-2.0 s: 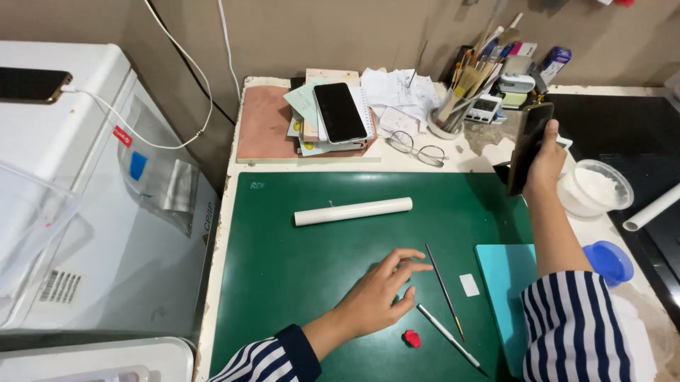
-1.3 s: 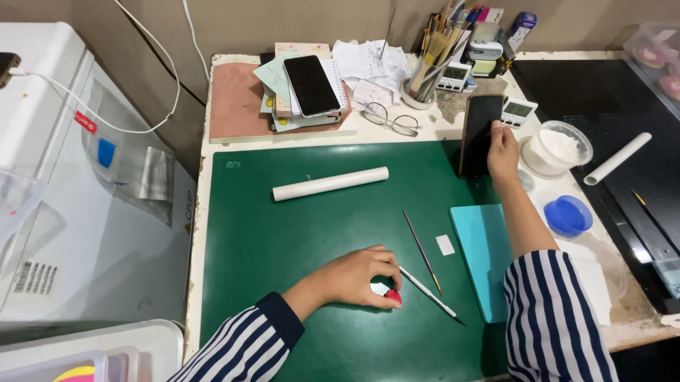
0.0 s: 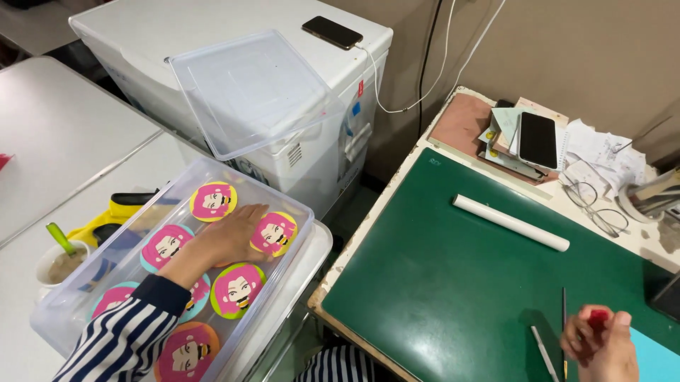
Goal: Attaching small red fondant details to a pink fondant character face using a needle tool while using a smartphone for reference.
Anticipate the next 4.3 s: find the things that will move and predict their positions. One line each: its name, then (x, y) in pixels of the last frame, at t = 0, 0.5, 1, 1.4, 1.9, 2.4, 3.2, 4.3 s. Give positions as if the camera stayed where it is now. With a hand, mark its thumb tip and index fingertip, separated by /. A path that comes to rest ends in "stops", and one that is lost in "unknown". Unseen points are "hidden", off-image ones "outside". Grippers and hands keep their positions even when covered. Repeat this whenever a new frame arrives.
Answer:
red fondant lump: (598, 317) (625, 326) outside outside (564, 294) (558, 295) (563, 300) (560, 288)
yellow fondant disc with pink-haired face: (273, 235) (251, 220) (438, 322) (509, 365) (510, 355) stops
left hand: (276, 262)/(266, 206) (252, 249)/(255, 199) (411, 345)/(465, 318) outside/(545, 365) (550, 290)/(557, 293) (550, 293)/(549, 296) (550, 315)/(555, 302) (545, 296)/(542, 300)
right hand: (624, 306)/(580, 318) (637, 323)/(616, 326) outside outside (552, 297)/(557, 288) (549, 304)/(559, 290) (557, 303)/(560, 296) (560, 303)/(570, 275)

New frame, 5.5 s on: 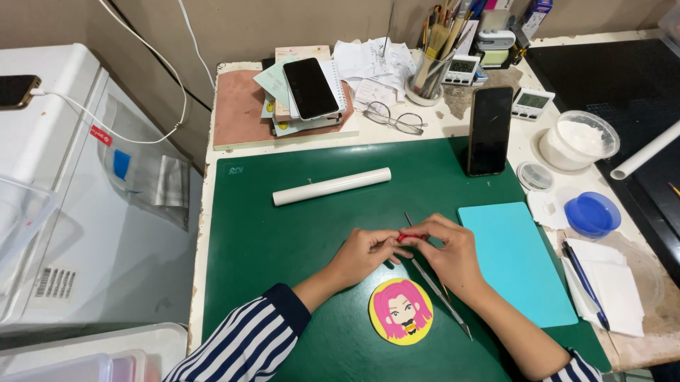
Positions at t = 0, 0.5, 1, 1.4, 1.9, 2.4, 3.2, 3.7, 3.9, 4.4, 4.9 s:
small thin red fondant strip: hidden hidden hidden hidden hidden hidden hidden (409, 239) (415, 227) (460, 244) (505, 262)
right hand: (405, 240)/(402, 233) (417, 237)/(404, 212) (407, 237)/(403, 231) (410, 233)/(401, 231) (405, 241)/(403, 235) (408, 234)/(400, 228) (405, 244)/(407, 238) (408, 244)/(407, 239) (420, 230)/(411, 228) (423, 224)/(418, 226) (510, 269)/(502, 249)

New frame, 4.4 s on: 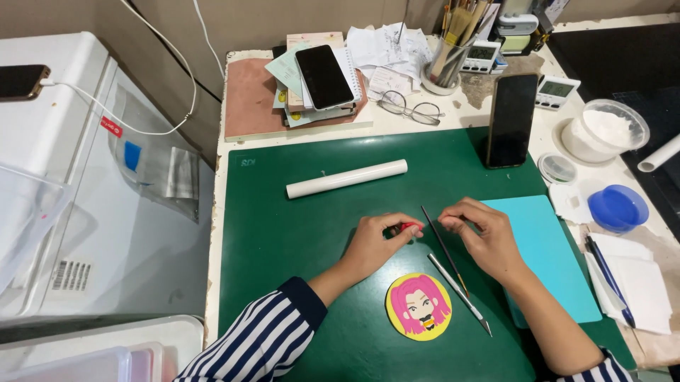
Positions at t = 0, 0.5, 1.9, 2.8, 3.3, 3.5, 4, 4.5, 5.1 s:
small thin red fondant strip: (480, 239) (527, 257) (530, 256) (530, 249) (529, 253) (525, 259) (528, 261) (531, 263) (525, 261)
right hand: (442, 218)/(437, 220) (531, 265)/(524, 244) (539, 286)/(521, 258) (516, 272)/(537, 250) (515, 278)/(535, 255) (507, 287)/(526, 263) (511, 275)/(513, 249) (517, 277)/(516, 251) (509, 285)/(514, 258)

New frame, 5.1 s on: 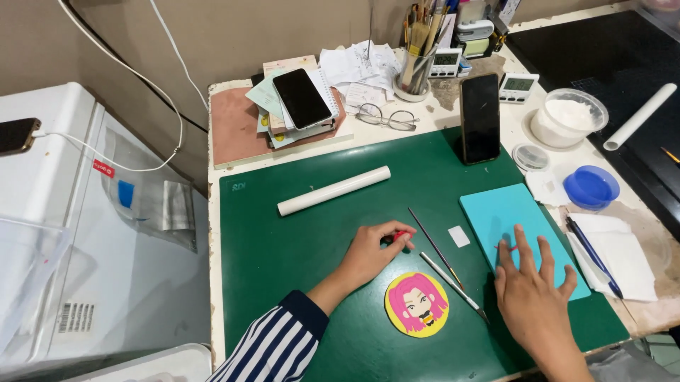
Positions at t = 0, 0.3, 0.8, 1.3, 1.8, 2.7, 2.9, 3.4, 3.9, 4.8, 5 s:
small thin red fondant strip: (512, 248) (514, 247) (511, 236) (508, 226) (500, 222) (520, 258) (523, 247) (511, 254) (510, 251) stops
thin purple paintbrush: (436, 246) (436, 246) (436, 246) (436, 246) (436, 246) (436, 246) (436, 246) (436, 246) (436, 246) (440, 243) (452, 237)
right hand: (500, 273)/(502, 247) (500, 262)/(498, 237) (496, 262)/(493, 238) (506, 258)/(513, 240) (507, 224)/(508, 223) (553, 305)/(509, 257) (543, 291)/(510, 240) (534, 304)/(497, 255) (531, 284)/(497, 234) (458, 256)/(462, 259) (468, 260)/(473, 260)

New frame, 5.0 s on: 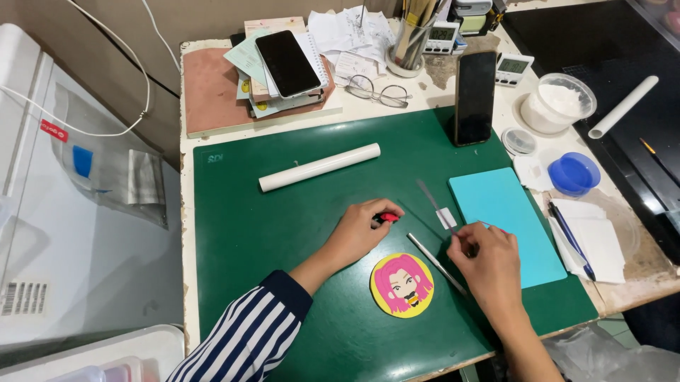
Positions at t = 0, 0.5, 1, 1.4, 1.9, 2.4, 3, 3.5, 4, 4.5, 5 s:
thin purple paintbrush: (442, 218) (463, 273) (467, 275) (474, 231) (457, 233) stops
silver needle-tip craft knife: (438, 264) (438, 264) (438, 264) (438, 264) (458, 248) (500, 261) (494, 261) (513, 252) (494, 250) (509, 266) (493, 258)
right hand: (455, 241)/(460, 241) (429, 284)/(427, 285) (432, 283)/(433, 285) (465, 257)/(471, 276) (473, 273)/(479, 278) (485, 245)/(484, 239) (486, 240)/(480, 231) (505, 238)/(507, 232) (486, 240)/(480, 248) (501, 238)/(495, 232) (485, 245)/(489, 237)

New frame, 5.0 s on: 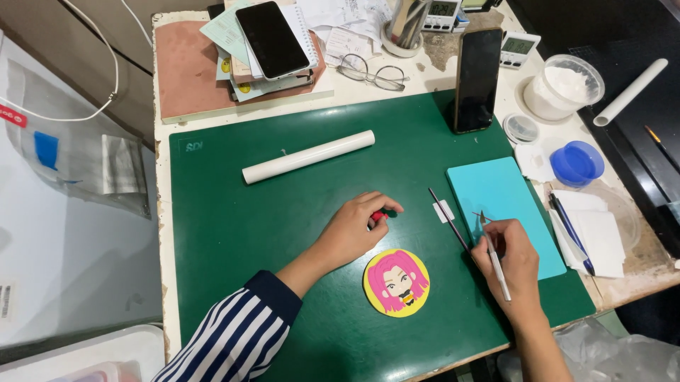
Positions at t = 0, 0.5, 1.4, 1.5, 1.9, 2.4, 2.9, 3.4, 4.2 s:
silver needle-tip craft knife: (494, 258) (492, 259) (487, 261) (488, 261) (489, 262) (479, 256) (477, 250) (480, 256) (475, 247)
right hand: (483, 240)/(487, 232) (481, 241)/(483, 234) (477, 243)/(480, 236) (477, 243)/(481, 235) (479, 245)/(482, 237) (482, 253)/(484, 242) (487, 262)/(493, 247) (489, 268)/(497, 254) (484, 256)/(485, 256)

